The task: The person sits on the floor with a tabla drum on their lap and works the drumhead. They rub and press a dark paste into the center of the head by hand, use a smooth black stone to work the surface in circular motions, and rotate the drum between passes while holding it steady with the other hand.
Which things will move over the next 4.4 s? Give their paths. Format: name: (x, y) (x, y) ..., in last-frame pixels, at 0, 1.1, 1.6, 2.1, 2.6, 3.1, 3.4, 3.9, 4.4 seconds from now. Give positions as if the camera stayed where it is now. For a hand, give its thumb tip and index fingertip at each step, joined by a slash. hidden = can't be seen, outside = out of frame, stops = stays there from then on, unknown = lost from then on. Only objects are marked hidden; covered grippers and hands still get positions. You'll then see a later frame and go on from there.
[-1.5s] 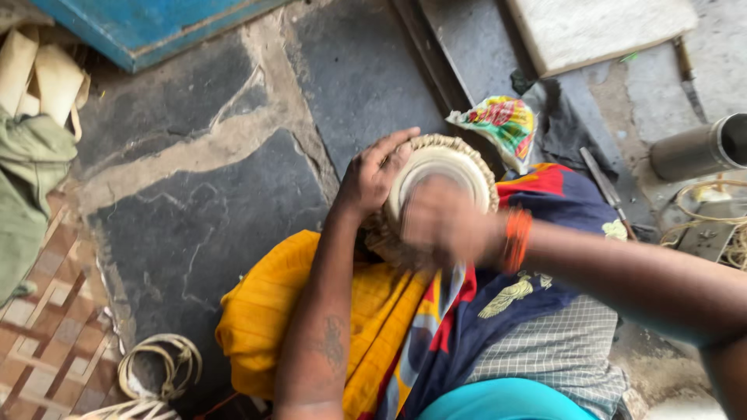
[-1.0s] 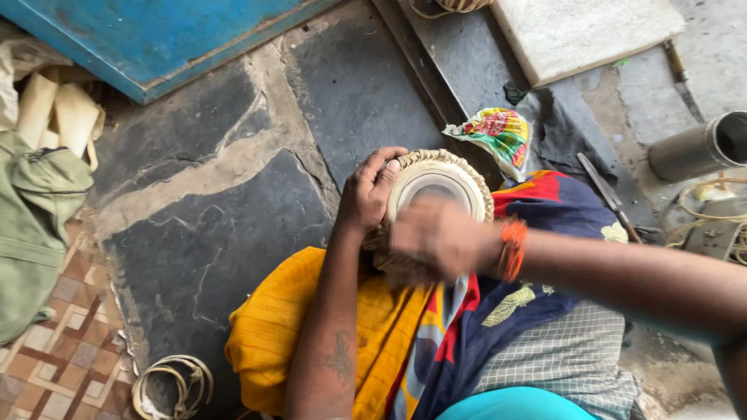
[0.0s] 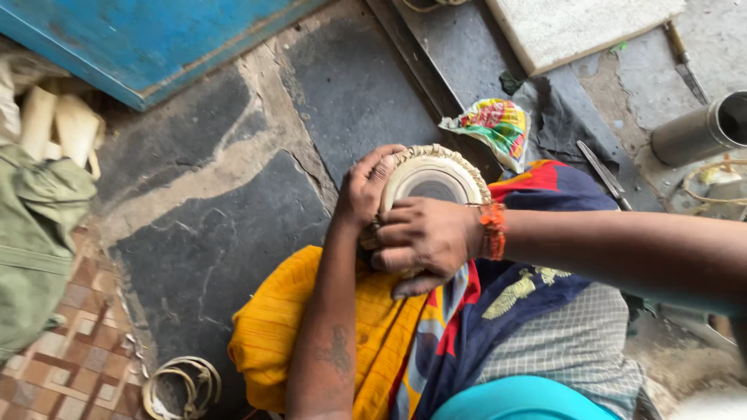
small tabla drum with braided rim: (430, 201) (425, 217) (427, 200) (427, 215) (427, 203) (425, 211) (428, 214) (432, 204) (429, 218)
right hand: (399, 250)/(394, 229) (390, 237)/(378, 208) (378, 263)/(382, 230) (399, 224)/(403, 196) (414, 248)/(425, 222) (414, 238)/(416, 208) (417, 233)/(417, 200) (407, 255)/(413, 228) (397, 225)/(396, 195)

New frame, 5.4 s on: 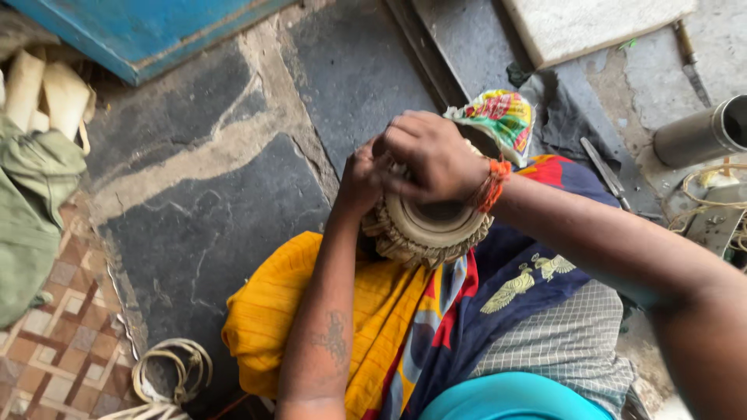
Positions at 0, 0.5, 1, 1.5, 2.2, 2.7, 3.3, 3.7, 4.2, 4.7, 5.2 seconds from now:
small tabla drum with braided rim: (430, 210) (440, 186) (433, 204) (437, 188) (432, 190) (425, 196) (423, 198) (433, 189) (428, 201) (433, 185) (429, 202)
left hand: (396, 149)/(406, 137) (394, 140)/(407, 137) (399, 142)/(409, 142) (392, 139)/(406, 139) (400, 142)/(397, 127) (391, 141)/(397, 128) (388, 142)/(391, 129) (391, 146)/(394, 132) (389, 144)/(391, 132) (385, 144)/(390, 132) (381, 140)/(386, 131)
right hand: (388, 213)/(387, 188) (394, 224)/(390, 202) (392, 208)/(381, 175) (403, 251)/(377, 225) (421, 229)/(418, 204) (426, 228)/(421, 194) (422, 200)/(421, 164) (416, 213)/(407, 193) (402, 190)/(409, 165) (393, 222)/(380, 190) (389, 180)/(378, 153)

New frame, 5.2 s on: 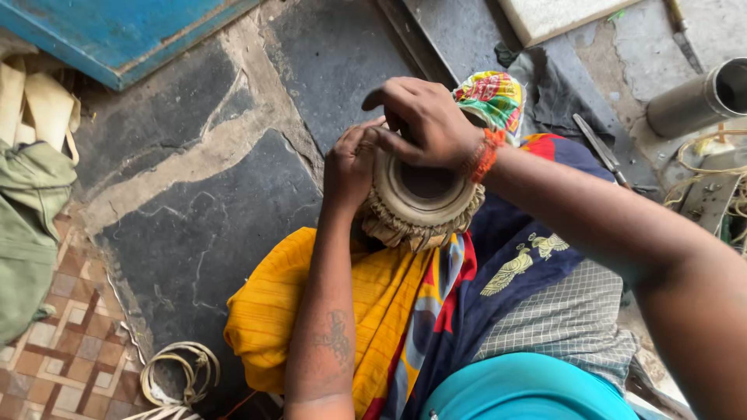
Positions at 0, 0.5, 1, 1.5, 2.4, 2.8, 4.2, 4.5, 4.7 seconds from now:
small tabla drum with braided rim: (425, 189) (424, 173) (414, 184) (417, 178) (418, 176) (415, 172) (374, 155) (377, 163) (381, 171)
left hand: (373, 130)/(377, 121) (371, 132)/(378, 121) (381, 155)/(368, 126) (394, 137)/(390, 123) (394, 115)/(400, 101) (393, 116)/(400, 103) (391, 74)/(390, 63) (399, 79)/(394, 73) (395, 76)/(387, 77)
right hand: (383, 170)/(370, 142) (378, 199)/(376, 175) (377, 142)/(372, 82) (467, 292)/(455, 277) (516, 355)/(500, 345) (436, 307)/(420, 296) (387, 194)/(412, 96) (401, 205)/(416, 108) (404, 210)/(413, 117)

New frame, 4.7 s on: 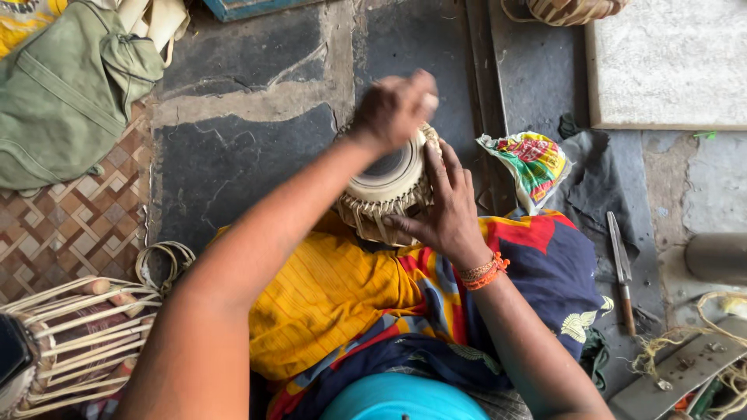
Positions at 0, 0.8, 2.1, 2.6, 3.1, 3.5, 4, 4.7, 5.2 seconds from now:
small tabla drum with braided rim: (385, 177) (395, 181) (404, 176) (407, 181) (411, 182) (407, 176) (404, 184) (406, 182) (400, 176)
left hand: (439, 101)/(432, 99) (451, 131)/(451, 120) (440, 128)/(445, 126) (444, 133)/(439, 131) (441, 134)/(436, 132) (447, 159)/(443, 156) (441, 147)/(436, 143) (444, 138)/(438, 135) (439, 151)/(433, 147)
right hand: (390, 220)/(433, 144) (404, 230)/(445, 152) (416, 233)/(466, 159) (418, 231)/(466, 159) (418, 236)/(475, 162) (416, 237)/(468, 164) (413, 233)/(465, 162) (417, 233)/(464, 164) (410, 232)/(466, 156)

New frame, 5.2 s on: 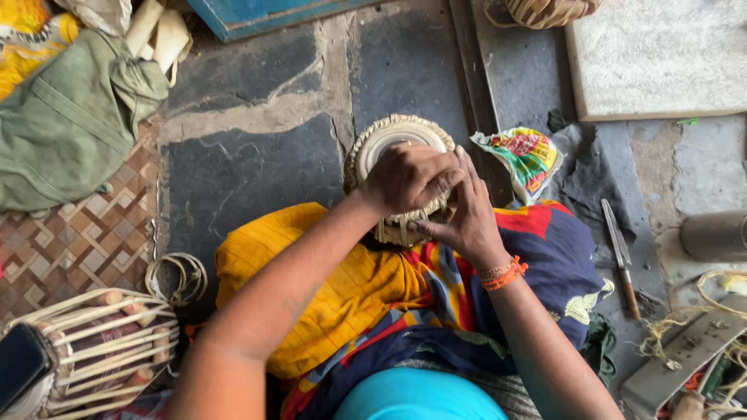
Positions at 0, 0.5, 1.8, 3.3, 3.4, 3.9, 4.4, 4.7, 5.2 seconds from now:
small tabla drum with braided rim: (402, 175) (403, 192) (402, 191) (401, 191) (394, 185) (409, 200) (415, 194) (408, 199) (403, 198)
left hand: (438, 148)/(432, 145) (468, 153)/(459, 149) (461, 153)/(443, 158) (442, 138)/(431, 143) (434, 136)/(429, 138) (420, 139)/(418, 116) (393, 144)/(387, 127) (387, 146)/(396, 141) (383, 151)/(391, 135)
right hand: (415, 229)/(463, 152) (420, 238)/(460, 165) outside (367, 419)/(358, 410) (386, 322)/(381, 313) (411, 184)/(427, 170) (378, 197)/(386, 185) (370, 200)/(377, 178) (374, 182)/(384, 168)

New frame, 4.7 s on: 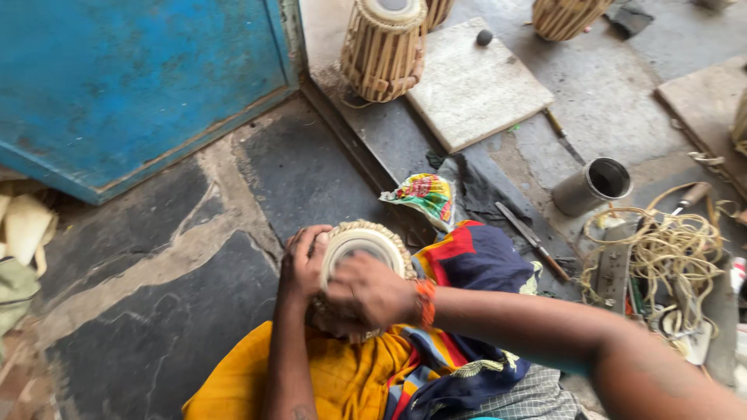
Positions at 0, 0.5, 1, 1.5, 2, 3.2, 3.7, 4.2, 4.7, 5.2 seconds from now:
small tabla drum with braided rim: (362, 273) (356, 274) (367, 277) (375, 268) (369, 275) (374, 278) (380, 271) (376, 262) (381, 271) (380, 263)
smooth black rubbing stone: hidden hidden (335, 225) hidden hidden hidden hidden hidden (358, 209) hidden
left hand: (321, 235)/(326, 228) (319, 241)/(318, 224) (325, 240)/(319, 224) (329, 237)/(335, 225) (336, 242)/(332, 223) (347, 242)/(329, 229) (356, 240)/(345, 214) (348, 247)/(322, 217) (351, 244)/(338, 217) (353, 247)/(337, 220)
right hand: (333, 292)/(330, 269) (327, 274)/(331, 256) (337, 271)/(338, 255) (352, 298)/(351, 283) (345, 292)/(342, 273) (363, 289)/(361, 267) (364, 293)/(359, 268) (358, 311)/(357, 291) (355, 268)/(353, 247) (369, 260)/(368, 240)

